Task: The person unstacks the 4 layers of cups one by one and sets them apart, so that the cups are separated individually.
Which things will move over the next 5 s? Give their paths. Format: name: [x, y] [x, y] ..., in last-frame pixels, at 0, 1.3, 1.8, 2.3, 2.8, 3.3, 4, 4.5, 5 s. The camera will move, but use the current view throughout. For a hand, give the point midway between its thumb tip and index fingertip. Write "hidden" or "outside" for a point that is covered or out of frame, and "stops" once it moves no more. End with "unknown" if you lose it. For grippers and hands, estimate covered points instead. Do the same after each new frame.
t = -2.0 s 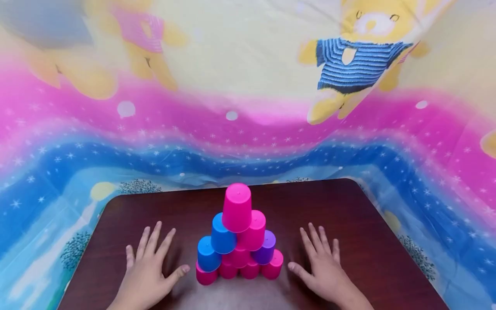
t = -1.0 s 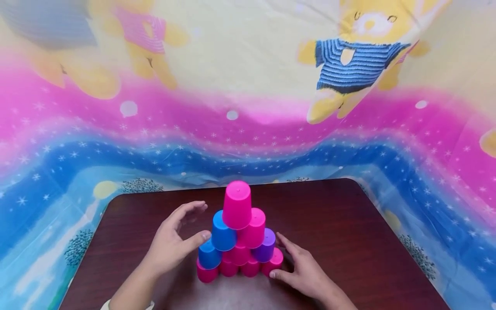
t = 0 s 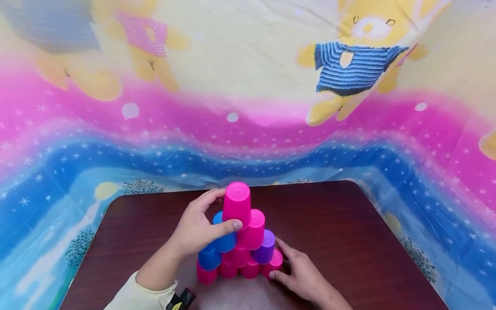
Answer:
pink plastic cup: [237, 206] [176, 198] [155, 195] [140, 198] [137, 206] [130, 212] [124, 220] [121, 223] [122, 226]
left hand: [239, 208] [176, 200] [155, 197] [142, 200] [137, 207] [129, 214] [123, 222] [121, 226] [123, 228]

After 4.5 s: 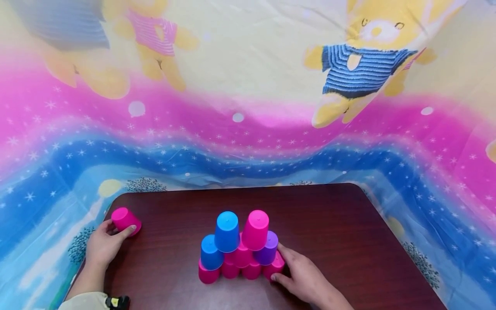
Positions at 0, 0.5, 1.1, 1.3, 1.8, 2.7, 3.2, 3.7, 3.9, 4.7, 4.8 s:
pink plastic cup: [126, 221] [128, 224] [129, 225] [129, 227] [131, 232] stops
left hand: [124, 224] [126, 225] [124, 224] [124, 221] [125, 213] [136, 203] [149, 205] [164, 209] [170, 210] [192, 218] [195, 220]

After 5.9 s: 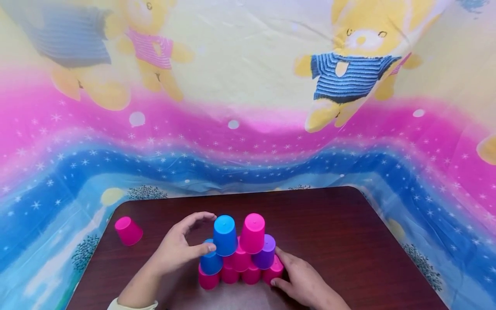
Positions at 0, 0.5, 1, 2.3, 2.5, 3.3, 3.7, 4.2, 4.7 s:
blue plastic cup: [226, 236] [226, 236] [226, 236] [209, 228] [205, 227] [192, 222] [185, 221] [177, 221] [171, 221]
left hand: [215, 231] [223, 234] [226, 236] [209, 227] [204, 226] [190, 222] [183, 221] [175, 220] [169, 220]

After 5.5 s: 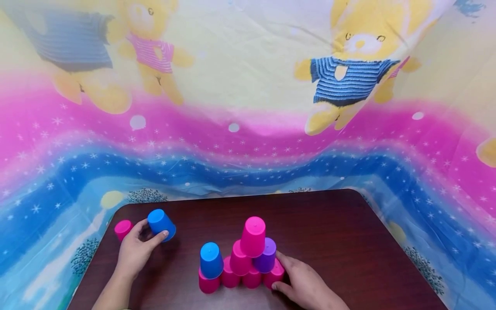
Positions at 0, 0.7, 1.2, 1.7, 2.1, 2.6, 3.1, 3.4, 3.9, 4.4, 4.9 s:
blue plastic cup: [161, 225] [158, 227] [155, 229] [151, 231] [149, 232] [149, 234] stops
left hand: [159, 224] [155, 227] [152, 230] [148, 232] [147, 233] [147, 235] [146, 233] [147, 227] [147, 220] [161, 217] [176, 219]

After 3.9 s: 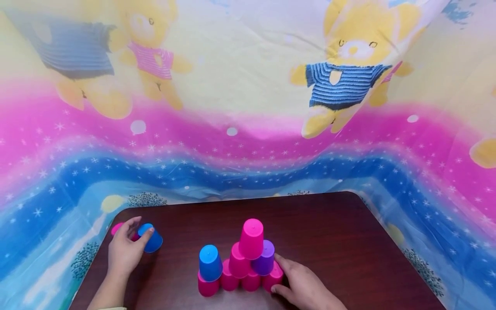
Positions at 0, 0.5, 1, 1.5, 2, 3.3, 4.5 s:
left hand: [147, 222] [161, 219] [175, 221] [187, 222] [202, 226] [248, 234] [253, 235]

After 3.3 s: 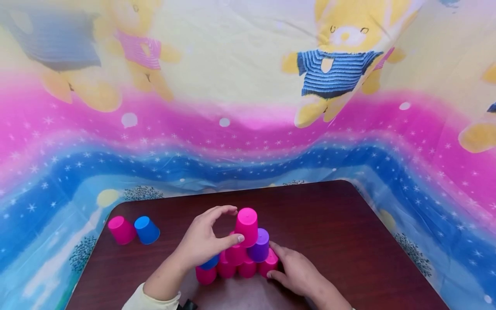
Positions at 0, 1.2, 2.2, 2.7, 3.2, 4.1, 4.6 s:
pink plastic cup: [246, 227] [246, 227] [230, 219] [221, 214] [208, 211] [190, 216] [181, 217]
left hand: [242, 224] [247, 225] [230, 217] [219, 213] [206, 211] [187, 215] [177, 217]

